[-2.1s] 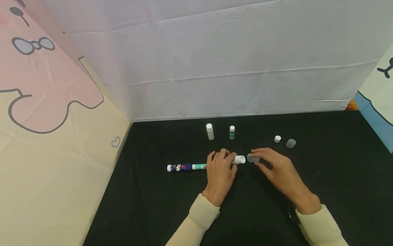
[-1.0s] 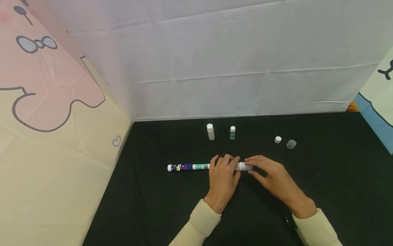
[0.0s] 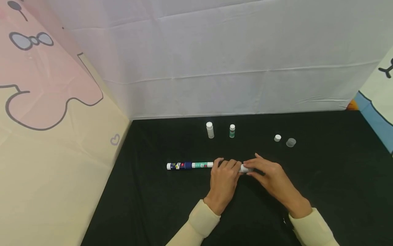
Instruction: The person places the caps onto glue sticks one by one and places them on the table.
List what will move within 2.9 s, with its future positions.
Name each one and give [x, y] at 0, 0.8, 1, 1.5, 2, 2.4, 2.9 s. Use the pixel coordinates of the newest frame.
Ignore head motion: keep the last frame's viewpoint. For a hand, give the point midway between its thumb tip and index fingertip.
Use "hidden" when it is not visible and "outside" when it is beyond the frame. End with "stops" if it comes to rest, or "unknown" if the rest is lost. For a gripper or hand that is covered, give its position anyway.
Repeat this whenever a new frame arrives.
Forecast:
right hand: [247, 170] [248, 167] [250, 166] [260, 159] [267, 158] [269, 158] [278, 154]

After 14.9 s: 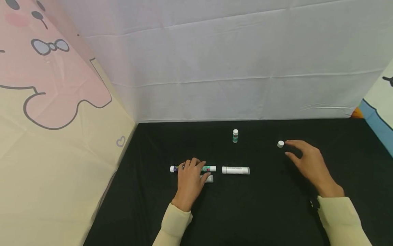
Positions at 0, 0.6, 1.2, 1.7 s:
left hand: [207, 168] [216, 151] [225, 142] [230, 136]

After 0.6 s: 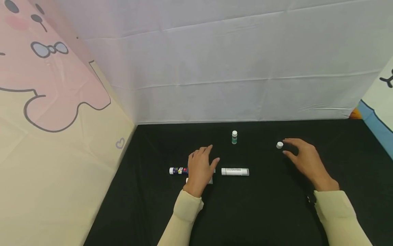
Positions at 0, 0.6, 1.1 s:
left hand: [215, 152] [224, 143] [229, 137]

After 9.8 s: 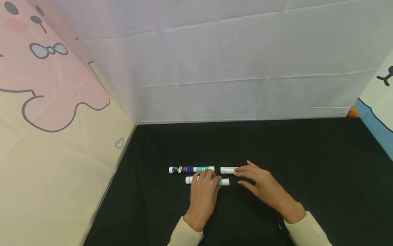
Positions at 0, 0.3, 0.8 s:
small green glue stick: [220, 182] [214, 186] [209, 191]
small white cap: [226, 182] [220, 186] [215, 190]
left hand: [220, 182] [214, 186] [209, 192]
right hand: [237, 180] [243, 178] [248, 177]

